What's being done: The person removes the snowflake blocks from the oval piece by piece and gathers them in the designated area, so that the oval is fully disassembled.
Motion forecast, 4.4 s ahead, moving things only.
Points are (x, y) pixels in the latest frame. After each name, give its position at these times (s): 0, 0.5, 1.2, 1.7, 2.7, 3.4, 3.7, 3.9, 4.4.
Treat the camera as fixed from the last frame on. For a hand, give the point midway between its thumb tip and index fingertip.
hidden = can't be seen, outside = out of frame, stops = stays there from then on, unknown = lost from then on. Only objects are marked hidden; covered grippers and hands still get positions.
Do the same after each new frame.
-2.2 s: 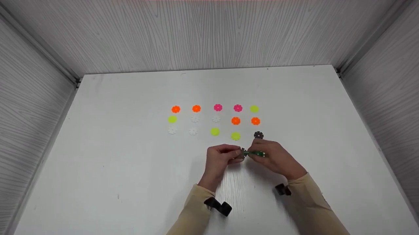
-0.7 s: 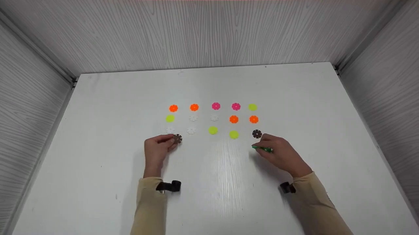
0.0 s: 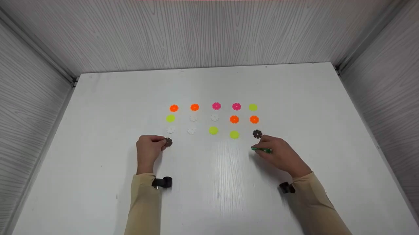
green snowflake block: (255, 149) (255, 149) (253, 148) (243, 153) (236, 154) (236, 155) (235, 155) (235, 153) (234, 151)
green snowflake block: (263, 149) (262, 150) hidden hidden (245, 153) (244, 155) (244, 155) (244, 153) (244, 150)
green snowflake block: (268, 151) (268, 150) hidden hidden (253, 153) (253, 157) (252, 156) (252, 154) (251, 152)
left hand: (162, 137) (162, 138) (172, 133) (228, 148) (231, 148) (232, 149) (231, 148) (230, 146) (229, 143)
right hand: (252, 148) (251, 148) (250, 149) (240, 150) (239, 152) (239, 156) (238, 155) (238, 154) (237, 151)

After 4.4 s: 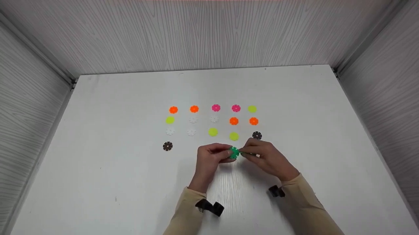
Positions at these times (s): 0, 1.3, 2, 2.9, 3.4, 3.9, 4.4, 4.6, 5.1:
green snowflake block: (234, 153) (198, 141) (191, 148) stops
green snowflake block: (244, 152) (256, 141) (257, 142) (248, 148) (242, 155) (237, 153) (238, 156) (238, 158) (221, 149)
green snowflake block: (251, 153) (265, 142) (264, 148) (255, 153) (250, 158) (246, 153) (247, 156) (246, 158) (250, 151)
left hand: (229, 145) (193, 137) (185, 143) (210, 139) (237, 149) (232, 148) (233, 150) (233, 151) (217, 144)
right hand: (237, 152) (252, 141) (253, 142) (245, 146) (239, 150) (241, 152) (241, 155) (241, 156) (245, 151)

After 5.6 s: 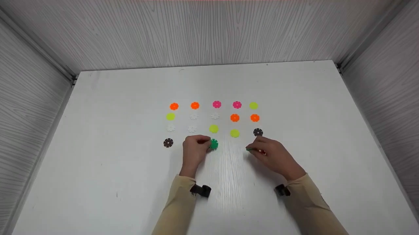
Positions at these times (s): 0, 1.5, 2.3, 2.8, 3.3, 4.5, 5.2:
green snowflake block: (250, 149) (249, 149) (247, 148) (245, 151) (241, 148) (237, 145) (236, 148)
red snowflake block: (261, 151) (261, 152) hidden hidden (250, 149) (251, 147) (265, 147)
left hand: (208, 138) (208, 138) (231, 143) (240, 147) (235, 144) (232, 140) (229, 142)
right hand: (246, 149) (246, 148) (245, 147) (244, 148) (245, 148) (248, 147) (264, 140)

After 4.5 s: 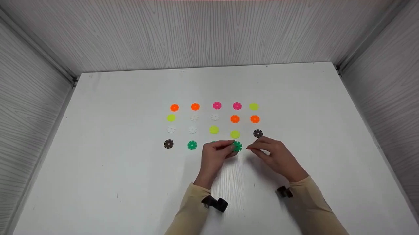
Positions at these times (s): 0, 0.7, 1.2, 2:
red snowflake block: (251, 148) (265, 148) (265, 149) (260, 149)
right hand: (248, 148) (264, 141) (264, 143) (260, 143)

